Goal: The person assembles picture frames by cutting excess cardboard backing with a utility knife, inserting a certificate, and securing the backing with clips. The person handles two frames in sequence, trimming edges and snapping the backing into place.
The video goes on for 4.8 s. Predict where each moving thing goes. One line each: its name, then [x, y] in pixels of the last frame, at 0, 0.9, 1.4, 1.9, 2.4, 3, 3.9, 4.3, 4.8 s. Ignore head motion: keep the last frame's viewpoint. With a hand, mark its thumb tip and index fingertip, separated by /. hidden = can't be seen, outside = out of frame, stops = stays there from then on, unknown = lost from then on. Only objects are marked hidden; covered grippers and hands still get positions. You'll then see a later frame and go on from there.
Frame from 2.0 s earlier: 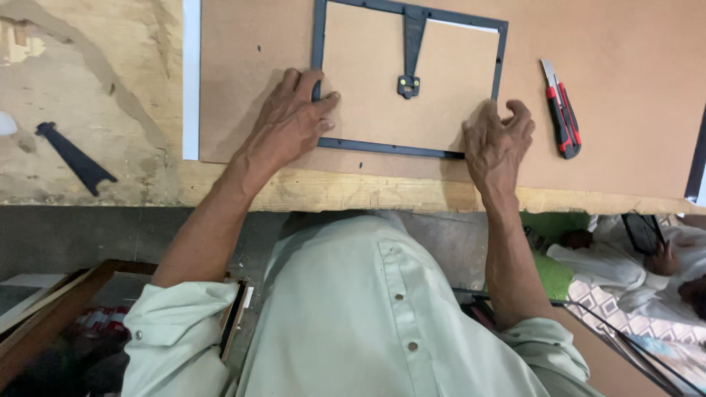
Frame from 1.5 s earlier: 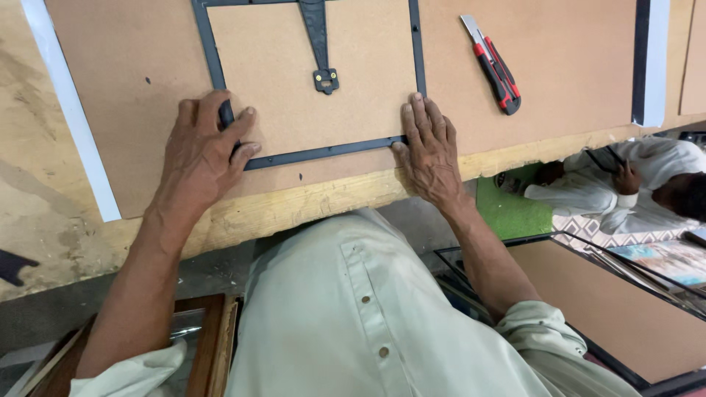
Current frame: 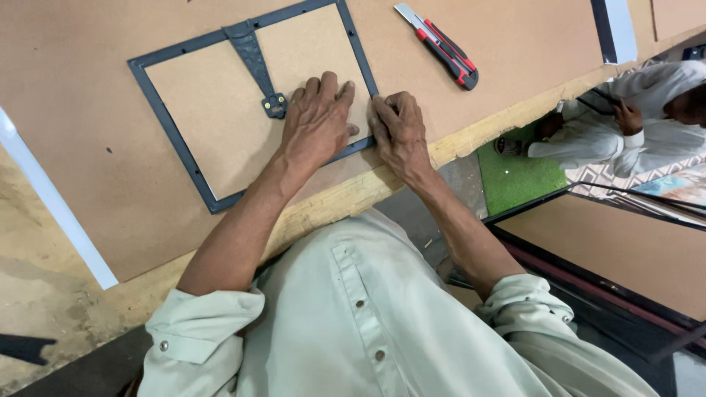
black picture frame with cardboard backing: [256, 99] [257, 95] [260, 98] [263, 100] [270, 102] [272, 104] [272, 101] stops
left hand: [352, 131]/[347, 89] [344, 117]/[337, 68] [332, 115]/[334, 80] [312, 39]/[303, 14] [303, 41]/[298, 31] [213, 69]/[198, 59] [220, 80]/[199, 59] [133, 98]/[85, 66] [200, 119]/[172, 98]
right hand: [375, 119]/[376, 97] [358, 88]/[389, 33] [346, 91]/[354, 35] [348, 103]/[361, 49] [341, 100]/[347, 60] [387, 103]/[372, 73] [292, 58]/[264, 20] [322, 49]/[323, 4] [269, 141]/[267, 99]

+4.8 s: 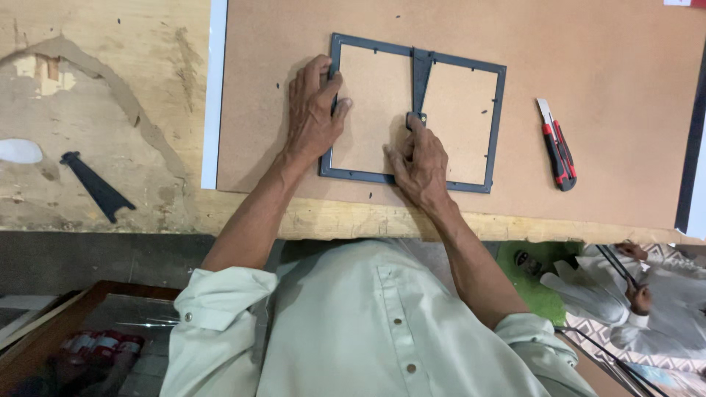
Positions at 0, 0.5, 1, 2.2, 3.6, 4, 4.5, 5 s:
black picture frame with cardboard backing: [414, 115] [413, 116] [414, 117] [408, 120] [402, 117] [402, 116] [407, 119] [491, 61]
left hand: [349, 103]/[340, 77] [327, 108]/[333, 87] [335, 143]/[324, 120] [384, 147]/[366, 129] [406, 171]/[394, 150] [394, 177]/[392, 152] [343, 108]/[330, 76] [377, 44]/[352, 9]
right hand: [391, 148]/[412, 116] [381, 150]/[397, 124] [378, 153]/[393, 126] [460, 188]/[471, 182] [449, 185]/[464, 184] [447, 185]/[463, 184] [465, 136]/[498, 111] [577, 103]/[613, 87]

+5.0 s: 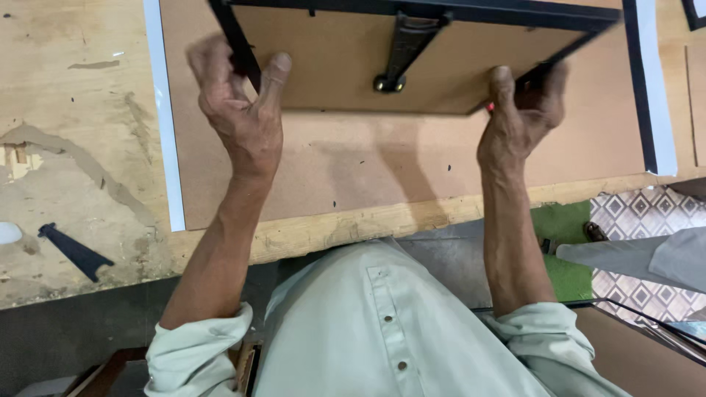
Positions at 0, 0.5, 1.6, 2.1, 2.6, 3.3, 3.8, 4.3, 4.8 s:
black picture frame with cardboard backing: [397, 57] [410, 38] outside hidden hidden hidden hidden hidden hidden
black picture frame with cardboard backing: hidden outside outside outside outside outside outside [360, 106] [382, 138]
left hand: [286, 67]/[255, 43] [294, 16]/outside [151, 92]/[104, 86] [186, 97]/[140, 84] [182, 117]/[131, 100] outside outside [272, 139]/[270, 124] [307, 176]/[299, 175]
right hand: [489, 76]/[518, 53] [548, 33]/[554, 28] outside unknown

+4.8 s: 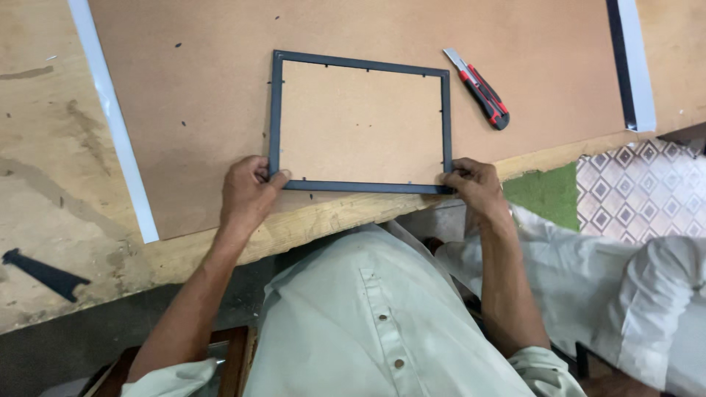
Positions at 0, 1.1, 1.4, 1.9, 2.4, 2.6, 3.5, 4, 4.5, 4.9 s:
red and black utility knife: [480, 90] [480, 90] [480, 90] [480, 90] [480, 90] [474, 92] [449, 101] [499, 65] [456, 107] [359, 97]
black plastic frame stand with hinge: hidden [277, 43] [369, 95] [366, 101] stops
left hand: [286, 173]/[278, 172] [301, 43]/[276, 0] [355, 101]/[346, 61] [364, 105]/[341, 74] [285, 76]/[282, 59] [323, 72]/[324, 59] [411, 94]/[409, 68] [421, 85]/[417, 69] [421, 65]/[412, 70] [315, 88]/[315, 63]
right hand: [444, 178]/[444, 173] [478, 196]/[485, 179] [446, 182]/[448, 162] [440, 191]/[442, 172] [429, 74]/[434, 55] [428, 67]/[429, 67] [444, 113]/[442, 92] [488, 70]/[486, 59] [452, 119]/[456, 91] [362, 116]/[353, 91]

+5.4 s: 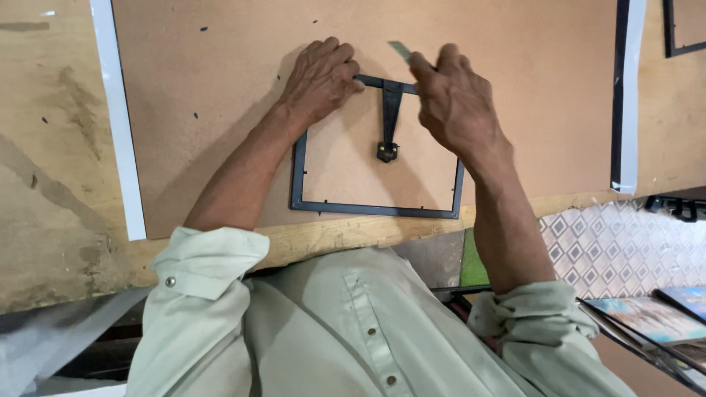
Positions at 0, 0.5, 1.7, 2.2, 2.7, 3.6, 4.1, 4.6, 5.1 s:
red and black utility knife: [428, 73] [405, 100] [362, 161] [339, 133] [373, 184] [425, 160] [466, 183] [493, 194] [487, 224]
left hand: [358, 90]/[348, 81] [327, 56]/[312, 32] [304, 117]/[281, 102] [312, 179]/[295, 164] [313, 194]/[295, 166] [321, 212]/[321, 202] [358, 214]/[373, 198] [399, 219]/[406, 205] [401, 230]/[410, 222]
right hand: [421, 82]/[416, 72] [411, 109]/[380, 92] [367, 156]/[332, 159] [341, 144]/[335, 137] [360, 181]/[368, 174] [415, 164]/[408, 158] [438, 198]/[437, 187] [468, 187]/[467, 183] [473, 222]/[484, 199]

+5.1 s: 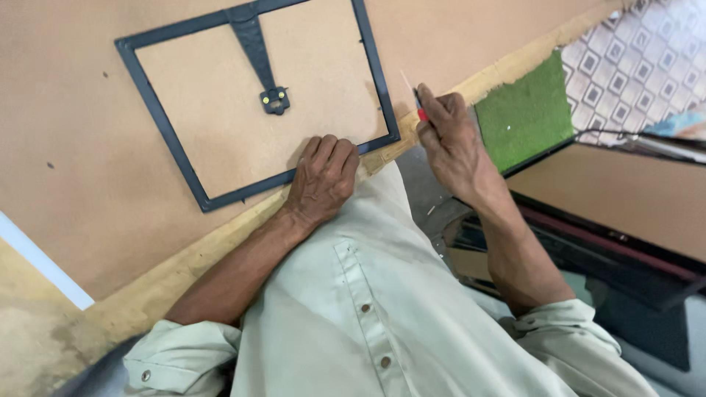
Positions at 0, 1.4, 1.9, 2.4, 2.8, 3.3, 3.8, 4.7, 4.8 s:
black picture frame with cardboard backing: [267, 97] [274, 94] [279, 94] [284, 99] [284, 112] [284, 106] [283, 99] [272, 88] [272, 88]
red and black utility knife: [427, 119] [394, 161] [417, 194] [353, 131] [345, 101] [436, 96] [465, 6] stops
black plastic frame stand with hinge: [260, 61] [260, 61] [260, 61] [260, 61] [260, 61] [260, 61] [260, 61] [236, 54] [218, 29]
left hand: [347, 167]/[353, 154] [370, 115]/[379, 92] [391, 105]/[384, 99] [343, 47]/[378, 16] [346, 53]/[376, 29] [361, 56]/[368, 39] [377, 47]/[364, 39] [280, 78]/[259, 88] [266, 73]/[251, 83]
right hand: [420, 121]/[424, 86] [380, 132]/[384, 125] [417, 165]/[432, 146] [357, 115]/[373, 96] [349, 90]/[361, 76] [429, 51]/[438, 47] [392, 109]/[420, 74] [412, 25]/outside [410, 35]/outside

